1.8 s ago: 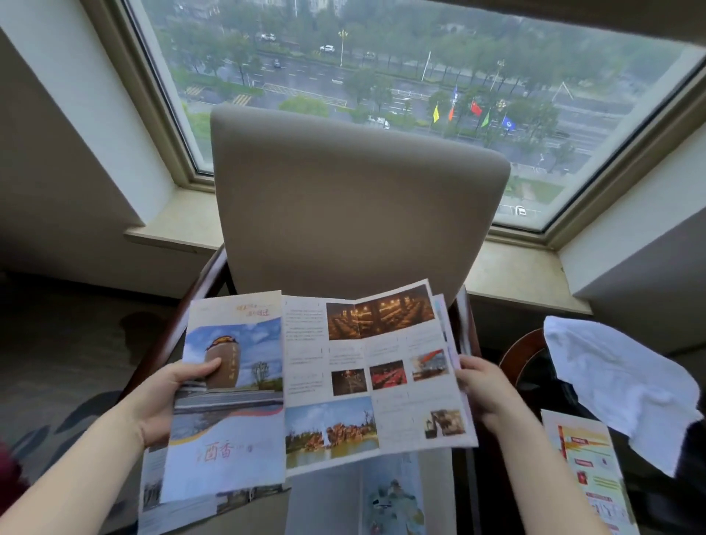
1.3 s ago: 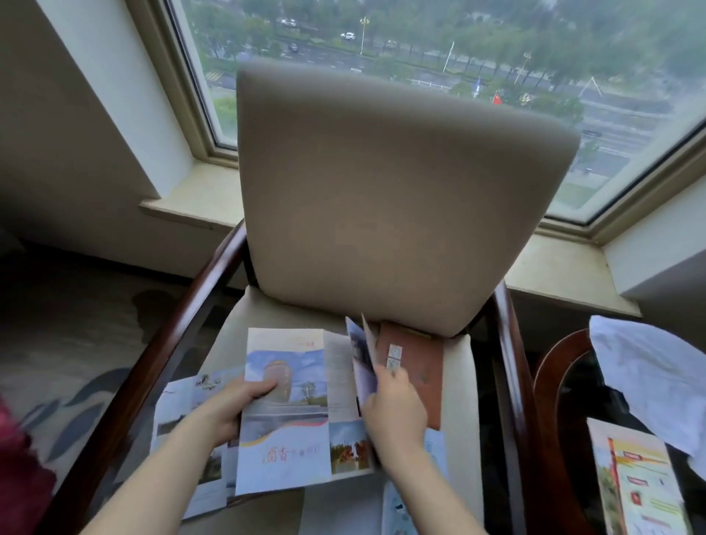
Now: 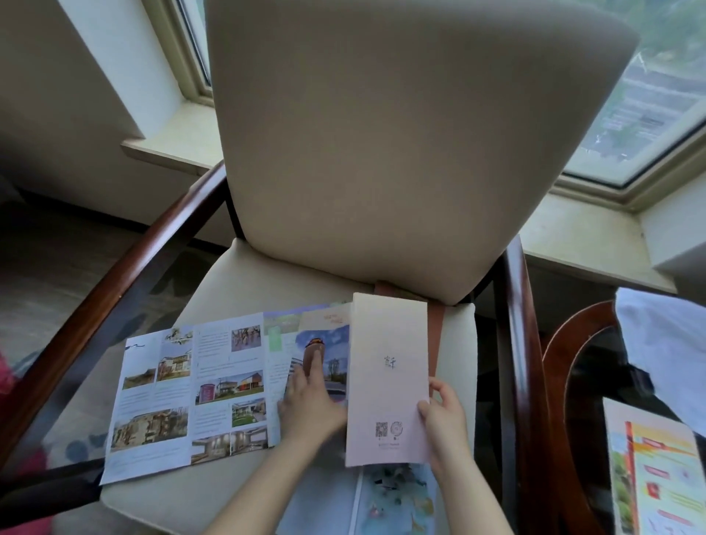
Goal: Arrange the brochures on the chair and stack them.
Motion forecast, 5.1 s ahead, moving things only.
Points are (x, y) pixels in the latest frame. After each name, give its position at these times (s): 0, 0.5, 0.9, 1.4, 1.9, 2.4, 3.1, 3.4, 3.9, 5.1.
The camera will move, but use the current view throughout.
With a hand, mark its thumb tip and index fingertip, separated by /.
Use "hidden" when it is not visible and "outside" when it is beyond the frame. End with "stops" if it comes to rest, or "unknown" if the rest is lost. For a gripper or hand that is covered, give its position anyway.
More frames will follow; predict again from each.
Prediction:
brochure with brown jar cover: (370, 381) (378, 380) (387, 377) (400, 372) (382, 377) (339, 365) (456, 258) outside (648, 502) (640, 452)
left hand: (360, 393)/(315, 345) (370, 408)/(324, 349) (369, 395)/(326, 354) (393, 376)/(337, 346) (355, 364)/(364, 365) (323, 357)/(327, 344) (419, 252)/(438, 228) outside (643, 497)/(630, 483) (269, 173)/(262, 164)
right hand: (424, 414)/(415, 387) (430, 412)/(424, 384) (440, 411)/(434, 383) unknown

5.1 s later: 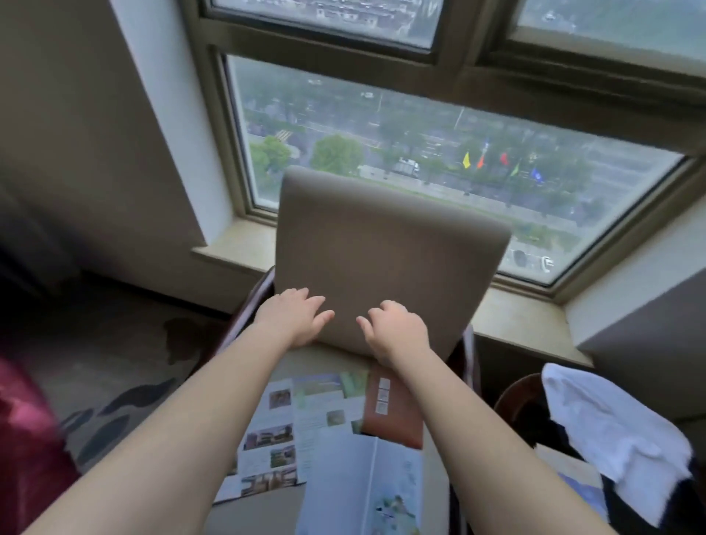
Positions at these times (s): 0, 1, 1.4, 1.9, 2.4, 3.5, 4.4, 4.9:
brochure with white blossom cover: (289, 428) (273, 433) (276, 430) (290, 421) (292, 417) (271, 379) (298, 377) (354, 374)
left hand: (330, 311)/(321, 299) (231, 448)/(195, 435) (239, 448)/(221, 434) (263, 434)/(266, 424) (262, 429)/(259, 426) (258, 384)/(265, 361) (257, 373)/(260, 362) (340, 378)/(336, 368)
right hand: (360, 314)/(372, 319) (286, 445)/(302, 411) (289, 443)/(304, 410) (294, 419)/(298, 412) (314, 427)/(313, 422) (352, 379)/(339, 398) (354, 374)/(349, 365) (369, 369)/(357, 351)

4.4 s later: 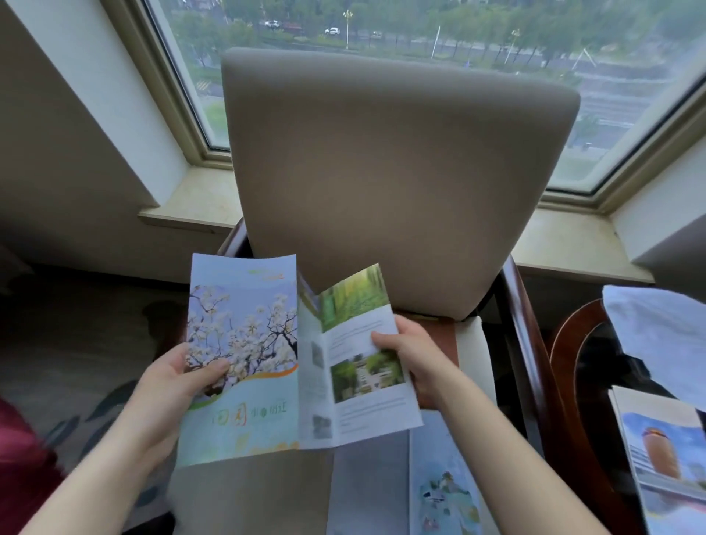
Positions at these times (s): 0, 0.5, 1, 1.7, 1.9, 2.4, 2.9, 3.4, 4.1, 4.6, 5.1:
brochure with white blossom cover: (292, 359) (371, 342) (364, 339) outside outside (670, 482) (676, 473) stops
pale blue illustrated booklet: (408, 480) (408, 480) (408, 480) (408, 480) (408, 480) (408, 480) (408, 480) (408, 480) (406, 491) (386, 501) (320, 479)
left hand: (229, 364)/(232, 348) (351, 352)/(344, 338) (342, 342)/(348, 316) outside outside (695, 498)/(668, 475) outside/(677, 209) (432, 208)/(396, 189) (386, 476)/(374, 448) (405, 468)/(398, 483) (310, 435)/(310, 423)
right hand: (369, 340)/(360, 330) (391, 333)/(370, 310) (408, 349)/(395, 326) outside outside outside outside (491, 219)/(502, 210) (393, 474)/(436, 447) (386, 483)/(375, 475) (344, 464)/(339, 419)

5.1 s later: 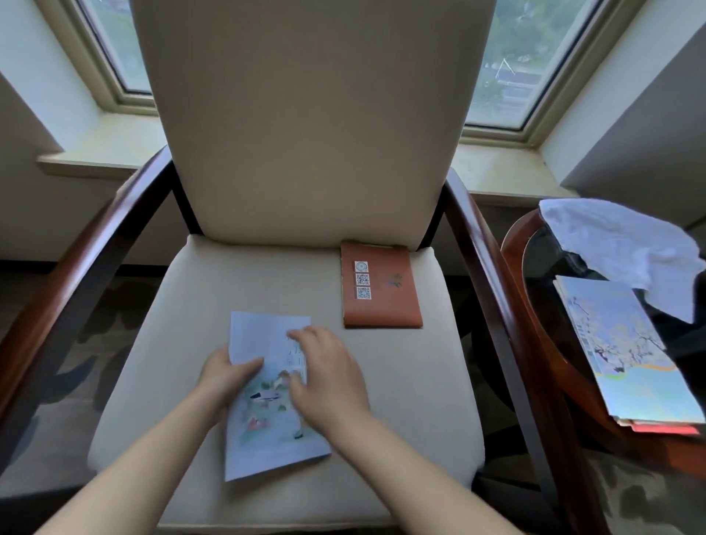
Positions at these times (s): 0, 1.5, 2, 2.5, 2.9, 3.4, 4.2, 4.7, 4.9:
pale blue illustrated booklet: (274, 392) (255, 461) (266, 463) (265, 363) hidden hidden outside (697, 418) (692, 426)
green cartoon map with brown back: (379, 286) (275, 385) (277, 392) (284, 284) outside outside (664, 268) (595, 353) (593, 360)
left hand: (261, 363)/(261, 353) (254, 354)/(247, 347) (258, 399)/(237, 403) (240, 288)/(229, 284) unknown
right hand: (299, 369)/(291, 327) (283, 378)/(308, 367) (283, 392)/(301, 391) (308, 285)/(315, 285) outside unknown

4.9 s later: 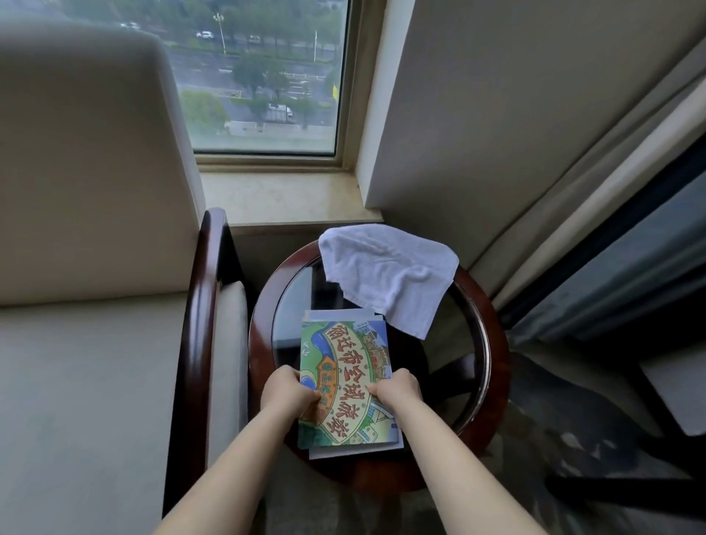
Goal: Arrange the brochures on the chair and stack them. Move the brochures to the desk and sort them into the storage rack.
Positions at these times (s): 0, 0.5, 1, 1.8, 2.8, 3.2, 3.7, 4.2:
pale blue illustrated booklet: (355, 450) (348, 444) (340, 455) (523, 100) hidden hidden hidden hidden
green cartoon map with brown back: (347, 383) (346, 377) (336, 383) outside hidden hidden hidden hidden
left hand: (321, 393)/(307, 384) (330, 373)/(317, 377) (331, 385)/(309, 388) outside unknown
right hand: (369, 386)/(382, 383) (355, 378)/(369, 380) (352, 383)/(364, 377) outside unknown

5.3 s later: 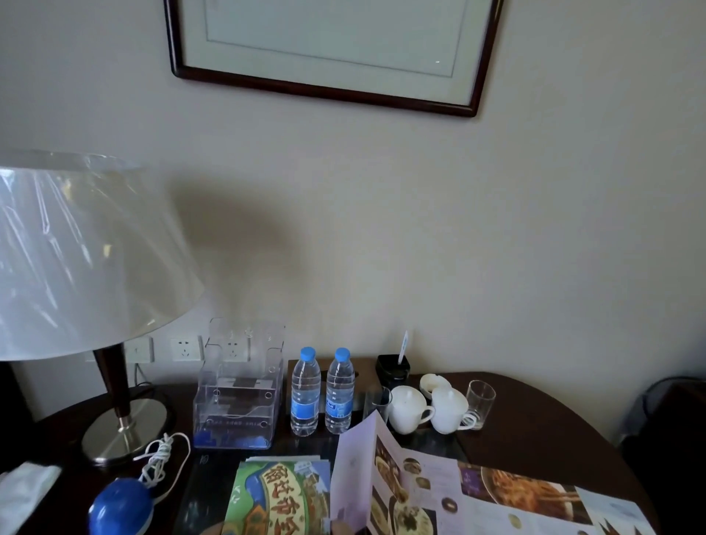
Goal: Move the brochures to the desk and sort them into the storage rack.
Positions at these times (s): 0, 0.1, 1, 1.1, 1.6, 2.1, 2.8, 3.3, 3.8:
lilac food brochure: (474, 491) (474, 491) (474, 491) (474, 491) (474, 492) (540, 485) (638, 504) (647, 502) (613, 514)

